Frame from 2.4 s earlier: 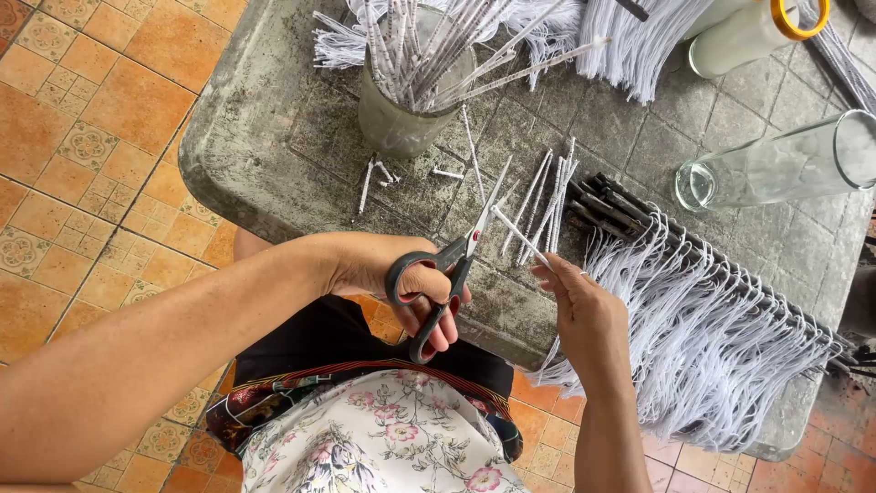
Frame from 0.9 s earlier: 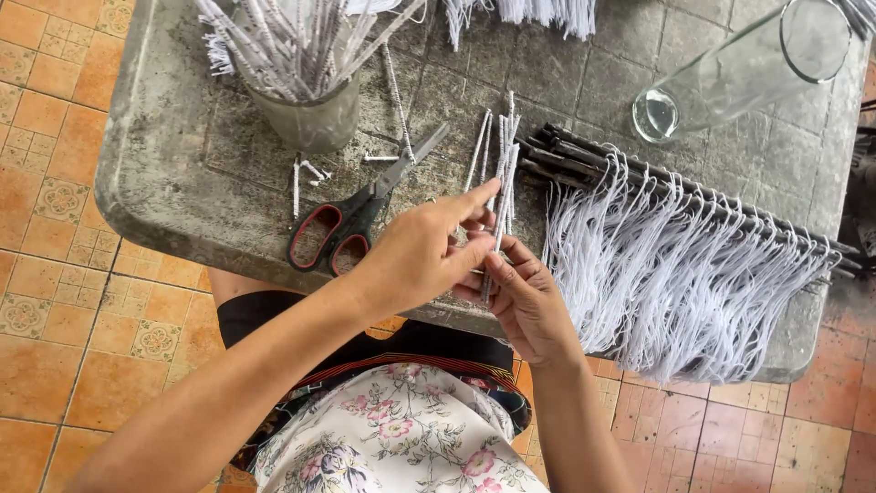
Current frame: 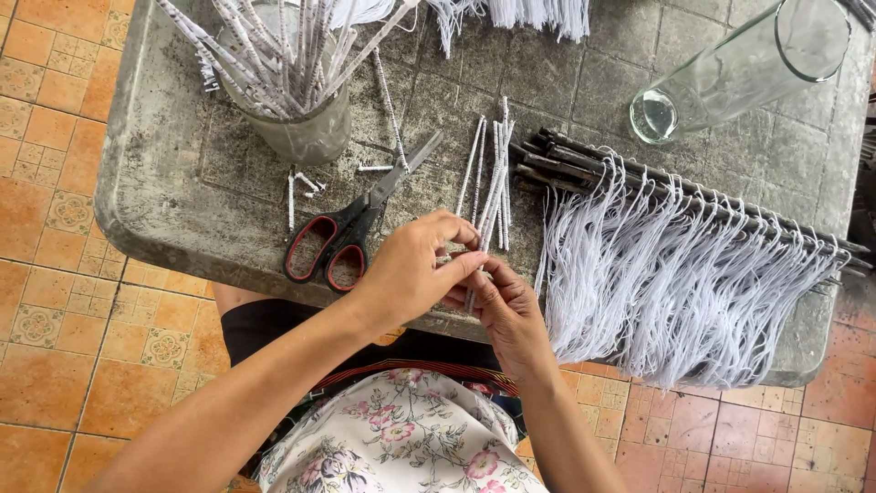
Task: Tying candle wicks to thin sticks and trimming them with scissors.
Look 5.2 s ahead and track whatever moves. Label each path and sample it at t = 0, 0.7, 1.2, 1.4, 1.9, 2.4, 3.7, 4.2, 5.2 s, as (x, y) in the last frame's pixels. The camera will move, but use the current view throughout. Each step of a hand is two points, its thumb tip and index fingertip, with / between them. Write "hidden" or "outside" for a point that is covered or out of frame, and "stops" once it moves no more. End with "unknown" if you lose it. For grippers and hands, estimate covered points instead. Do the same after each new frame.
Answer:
black and red scissors: (364, 211) (364, 211) (364, 211) (364, 211) (364, 211) (364, 211) (364, 211) (348, 205) (362, 244)
short white wick stick: (485, 240) (555, 205) (572, 227) (510, 215) (469, 252) (454, 258) (456, 229) (452, 227) (449, 227)
thin waxed wick stick: (390, 110) (376, 90) (460, 235) (431, 223) (446, 220) (430, 214) hidden hidden hidden
left hand: (481, 255)/(479, 244) (390, 151)/(387, 112) (402, 245)/(422, 243) (398, 216)/(416, 199) (451, 221)/(461, 216) (422, 192)/(431, 174) (276, 92)/(269, 77) (346, 225)/(347, 208) (328, 50)/(329, 14)
right hand: (475, 272)/(460, 253) (529, 251)/(505, 250) (530, 233)/(519, 215) (463, 268)/(457, 254) (459, 292)/(440, 269) (447, 291)/(425, 273) (440, 268)/(435, 247) stops

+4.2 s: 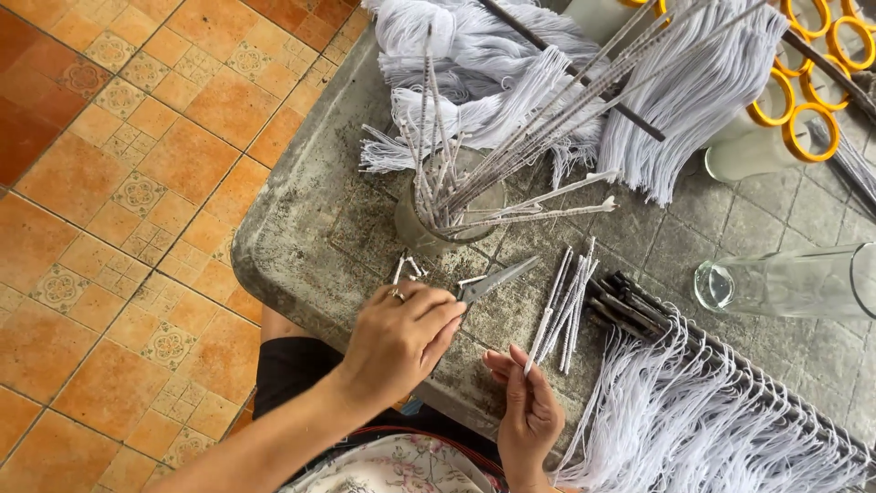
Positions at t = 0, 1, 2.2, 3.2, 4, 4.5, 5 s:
black and red scissors: (458, 299) (453, 333) stops
short white wick stick: (538, 341) (533, 339) (517, 382) (494, 393) (466, 396) (473, 376) (469, 346)
long waxed wick stick: hidden (614, 70) (515, 287) (532, 255) (495, 236) (568, 95) hidden
left hand: (457, 319)/(462, 304) (513, 195)/(522, 171) (528, 314)/(501, 318) (517, 367)/(521, 307) (490, 290)/(491, 295) (506, 225)/(498, 216) (510, 184)/(493, 148)
right hand: (515, 373)/(513, 349) (513, 375)/(513, 351) (501, 427)/(479, 389) (480, 426)/(465, 399) (455, 427)/(437, 409) (460, 398)/(445, 385) (459, 373)/(444, 362)

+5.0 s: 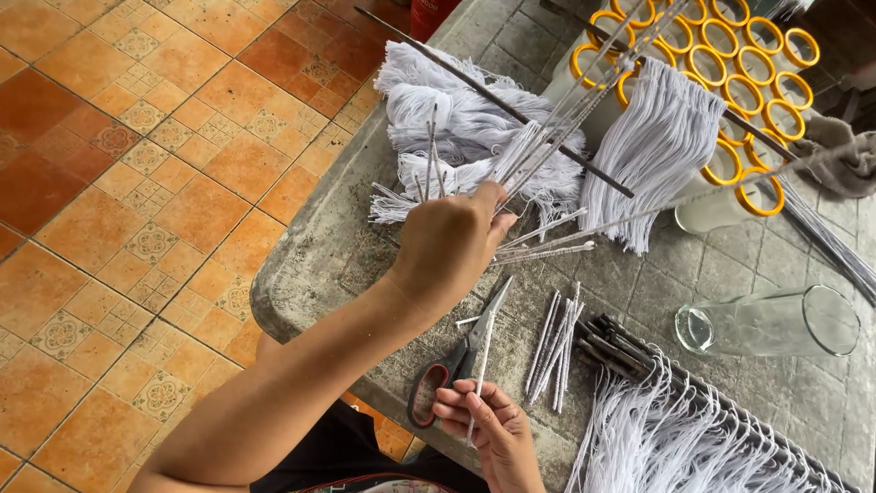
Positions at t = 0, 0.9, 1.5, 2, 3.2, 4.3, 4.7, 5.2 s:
short white wick stick: (480, 373) (506, 387) (545, 445) (571, 442) (639, 469) (572, 407) (541, 435) (521, 477)
long waxed wick stick: (561, 116) (491, 265) (602, 358) (580, 352) (755, 473) (612, 344) (571, 363) (525, 360)
left hand: (516, 223)/(502, 195) (501, 303)/(484, 306) (591, 443)/(571, 427) (593, 458)/(589, 448) (547, 228)/(545, 237) (542, 479)/(523, 476) (561, 461)/(545, 435) (508, 390)/(497, 409)
right hand: (472, 398)/(458, 388) (490, 423)/(471, 385) (533, 483)/(510, 438) (544, 479)/(539, 448) (647, 473)/(634, 451) (553, 433)/(535, 415) (518, 470)/(506, 456) outside

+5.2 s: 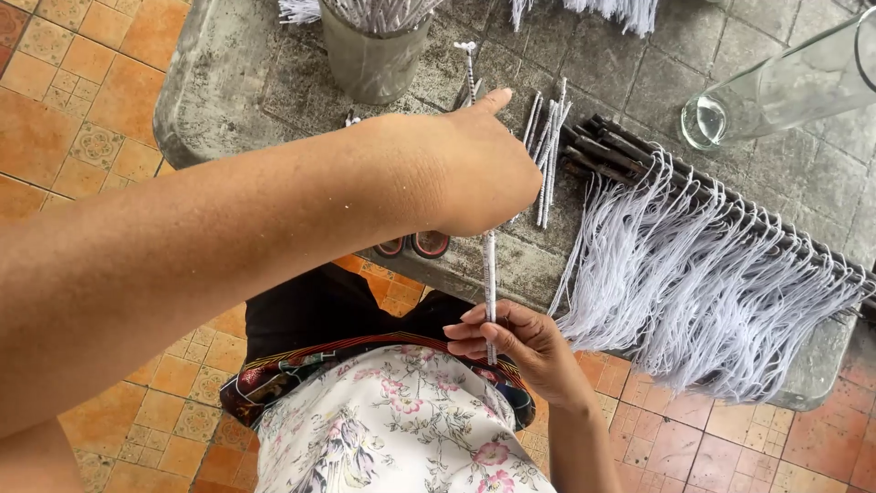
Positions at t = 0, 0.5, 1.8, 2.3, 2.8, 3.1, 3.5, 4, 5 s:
black and red scissors: (427, 238) (427, 238) (428, 177) (408, 208) (414, 192) (400, 183) (387, 165) (436, 121) (436, 121)
short white wick stick: (490, 288) (489, 291) (556, 187) (564, 184) (513, 205) (508, 202) (522, 166) (580, 179) (523, 229)
long waxed wick stick: (479, 151) (477, 156) (520, 79) (517, 99) (460, 117) (468, 59) stops
short white wick stick: hidden hidden hidden hidden (518, 202) (512, 201) (527, 169) (570, 183) (512, 233)
left hand: (465, 195)/(455, 219) (474, 213)/(466, 219) (393, 210)/(404, 154) (397, 261)/(393, 263) (392, 234)/(395, 239) (377, 238)/(385, 237) (413, 219)/(393, 232) (518, 277)/(514, 248) (521, 228)/(530, 220)
right hand: (486, 329)/(465, 321) (485, 331)/(465, 323) (544, 225)/(538, 203) (571, 222)/(567, 196) (553, 238)/(536, 209) (554, 230)/(534, 205) (544, 212)/(526, 196) (561, 205)/(542, 186) (513, 270)/(485, 239)

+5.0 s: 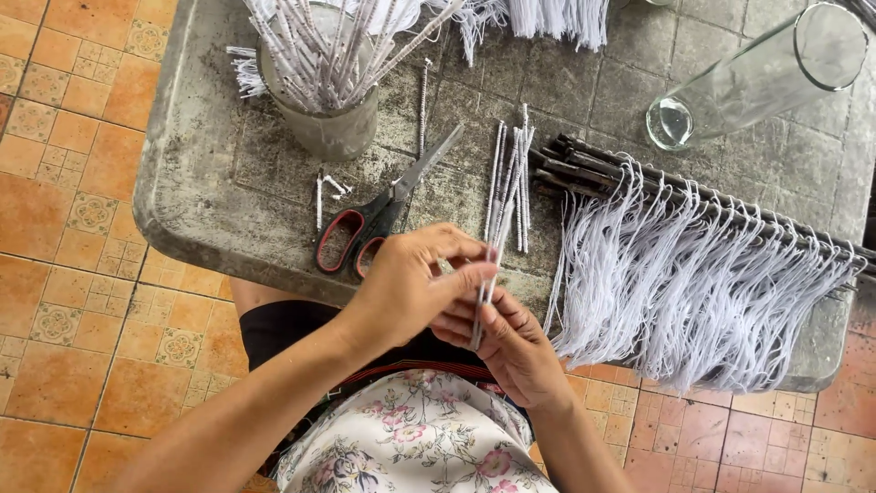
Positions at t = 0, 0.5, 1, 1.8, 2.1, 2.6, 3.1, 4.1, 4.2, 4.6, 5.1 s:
black and red scissors: (385, 208) (385, 208) (385, 208) (385, 208) (401, 180) (357, 211) (329, 226) stops
short white wick stick: (493, 271) (477, 272) (471, 276) (551, 255) (545, 243) (524, 226) (532, 222) (471, 263) (467, 265) (462, 269) (462, 256)
long waxed wick stick: (423, 110) (423, 110) (423, 110) (423, 110) (423, 110) (423, 110) (459, 104) (447, 233) (444, 235) (441, 240) (426, 226)
short white wick stick: (483, 274) (448, 244) (451, 238) (486, 180) stops
left hand: (487, 276)/(496, 264) (461, 232)/(460, 231) (460, 230)/(455, 229) (477, 173)/(476, 157) (420, 213)/(403, 180) (372, 231)/(382, 202) (441, 143)/(448, 105) (432, 166)/(456, 172) (431, 167)/(455, 177) (431, 172)/(447, 180) (421, 197)/(415, 148)
right hand: (487, 313)/(457, 285) (467, 305)/(455, 292) (458, 307)/(445, 288) (544, 276)/(522, 259) (538, 269)/(514, 253) (515, 262)/(491, 250) (522, 260)/(499, 246) (454, 305)/(446, 283) (453, 306)/(444, 287) (456, 308)/(442, 300) (452, 288)/(435, 273)

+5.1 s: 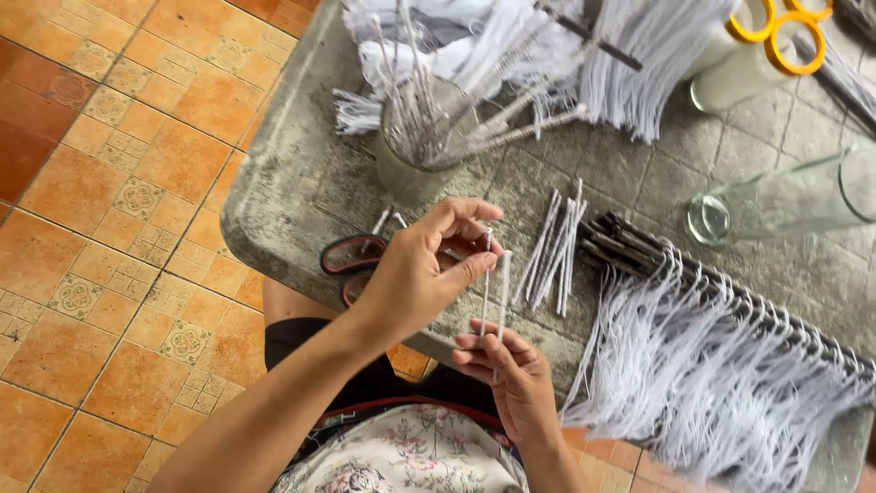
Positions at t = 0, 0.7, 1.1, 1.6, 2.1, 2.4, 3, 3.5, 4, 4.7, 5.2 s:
short white wick stick: (502, 312) (537, 314) (535, 313) (542, 283) (549, 312) (564, 363) (612, 367) (577, 297) (570, 295) (522, 387) (523, 389)
long waxed wick stick: hidden hidden outside outside (526, 213) (649, 252) (791, 302) (614, 231) (603, 215) (519, 230) (518, 231)
left hand: (495, 261)/(497, 219) (432, 144)/(422, 137) (493, 107)/(456, 132) (462, 106)/(439, 120) (509, 239)/(496, 250) (635, 332)/(619, 314) (605, 396)/(621, 365) (544, 394)/(551, 334) (543, 371)/(544, 355) (515, 325)/(498, 331) (519, 313)/(509, 325)
right hand: (490, 342)/(473, 323) (518, 331)/(499, 312) (513, 334)/(492, 315) (522, 323)/(508, 302) (517, 350)/(495, 343) (552, 404)/(521, 370) (547, 379)/(544, 352) (554, 332)/(534, 306) (547, 333)/(525, 309) (518, 438)/(494, 417) (521, 439)/(497, 419)

